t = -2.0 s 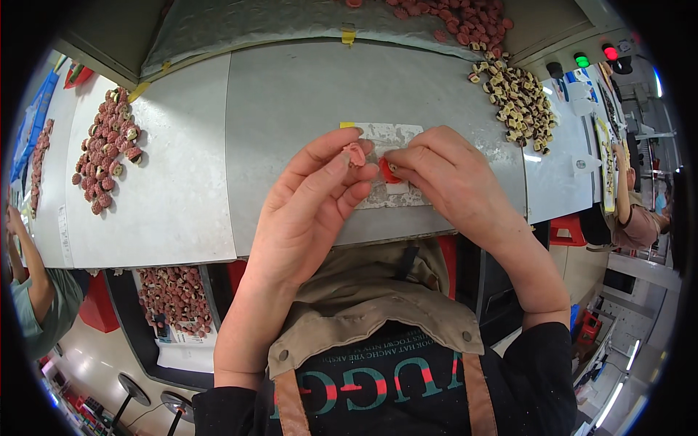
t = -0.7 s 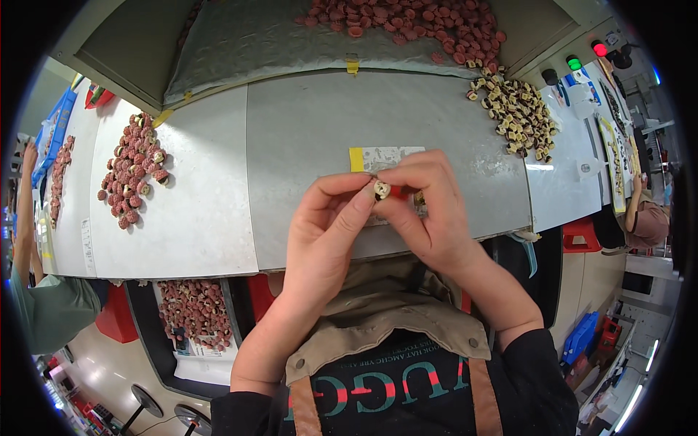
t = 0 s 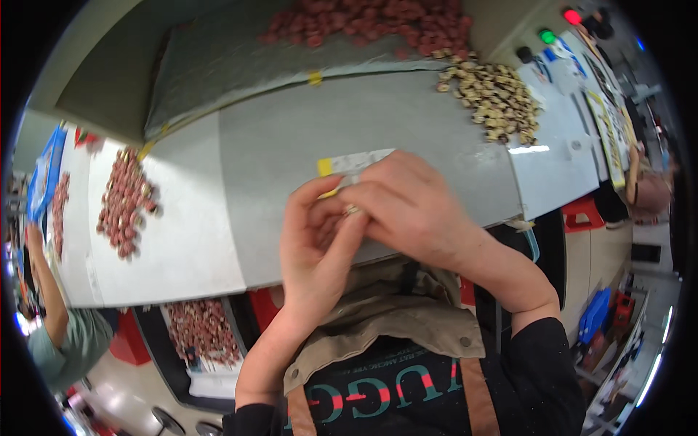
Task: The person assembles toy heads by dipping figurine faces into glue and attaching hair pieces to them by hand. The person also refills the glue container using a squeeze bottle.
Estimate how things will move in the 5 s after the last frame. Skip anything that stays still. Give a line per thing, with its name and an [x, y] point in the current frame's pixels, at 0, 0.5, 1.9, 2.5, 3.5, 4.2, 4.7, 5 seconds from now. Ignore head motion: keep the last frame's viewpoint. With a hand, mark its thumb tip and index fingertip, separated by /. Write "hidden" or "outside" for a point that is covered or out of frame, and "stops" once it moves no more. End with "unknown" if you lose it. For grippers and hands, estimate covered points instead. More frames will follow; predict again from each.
cream figurine face: [352, 209] hidden [146, 233] stops
pink toy hair piece: hidden hidden [334, 191] [338, 194] [366, 203] [363, 203] [369, 235] [369, 233]
cream figurine face: hidden [443, 86] [383, 188] [372, 193] [375, 208] [369, 207] [379, 239] [376, 236]
left hand: [361, 222]/[337, 178] [240, 146]/[236, 119] [303, 202]/[317, 177] [304, 211]/[316, 180] [343, 224]/[347, 202] [337, 221]/[352, 206] [379, 250]/[355, 191] [387, 247]/[370, 198]
right hand: [358, 225]/[348, 199] [456, 90]/[451, 77] [385, 195]/[382, 179] [382, 204]/[367, 189] [363, 221]/[361, 203] [354, 233]/[356, 213] [368, 250]/[376, 230] [379, 246]/[385, 229]

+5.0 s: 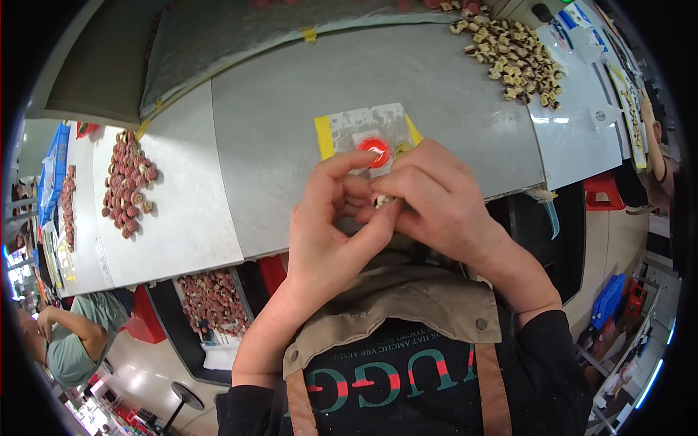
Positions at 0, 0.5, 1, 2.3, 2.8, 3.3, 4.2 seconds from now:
pink toy hair piece: [375, 197] [250, 159] [144, 134] stops
cream figurine face: [383, 201] [255, 163] [146, 138] stops
pink toy hair piece: hidden hidden hidden [313, 168] [324, 167] [337, 166] [355, 159]
left hand: [388, 211]/[366, 156] [161, 148]/[158, 129] [400, 11]/outside [289, 175]/[309, 145] [303, 173]/[320, 143] [319, 172]/[336, 144] [351, 190]/[348, 166]
right hand: [379, 210]/[383, 190] [490, 34]/[490, 25] [434, 73]/[437, 61] [385, 168]/[364, 153] [386, 163]/[366, 146] [366, 166]/[352, 146] [370, 176]/[367, 158]

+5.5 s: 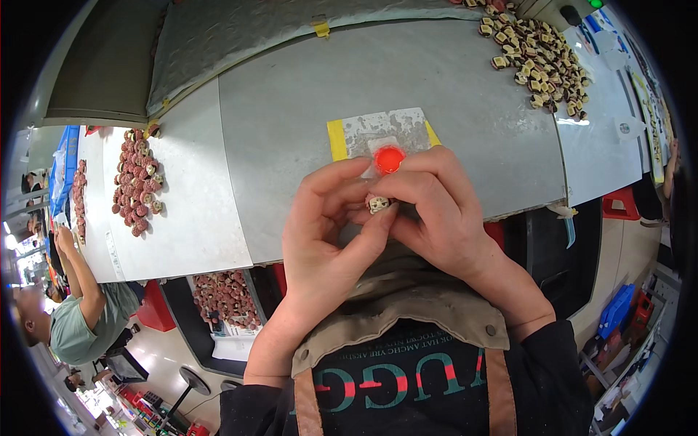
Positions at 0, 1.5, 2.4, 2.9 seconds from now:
translucent glue squeeze bottle: [629, 128] [629, 128] [629, 127] [439, 162]
left hand: [385, 218]/[358, 158] [153, 143]/[152, 129] [242, 47]/[245, 36] [206, 73]/[209, 60]
right hand: [383, 215]/[383, 189] [421, 228]/[427, 209] [617, 118]/[616, 120] [426, 194]/[433, 143]

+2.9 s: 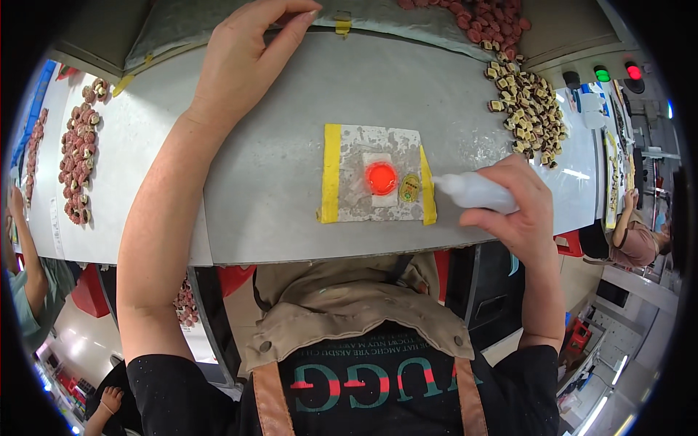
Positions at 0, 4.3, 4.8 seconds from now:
left hand: [302, 18]/[310, 6] [128, 420]/outside outside
right hand: [461, 214]/[480, 174] [473, 49]/[493, 50] [449, 30]/[467, 30]

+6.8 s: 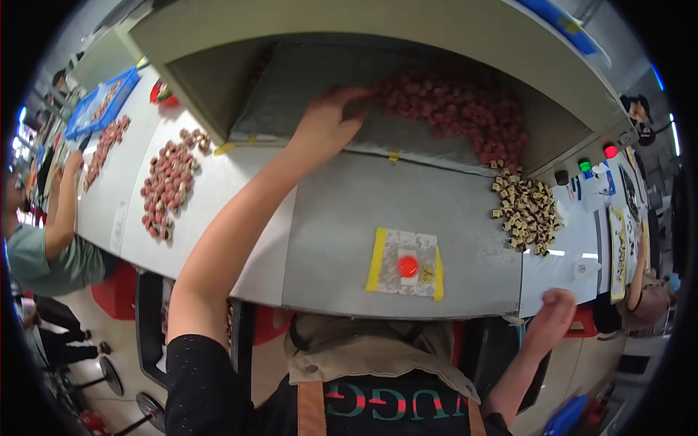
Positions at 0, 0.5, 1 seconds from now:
left hand: [362, 110]/[363, 94] [370, 116]/[357, 99] [347, 180]/[358, 169]
right hand: [562, 296]/[555, 295] [504, 249]/[504, 239] [496, 218]/[498, 207]

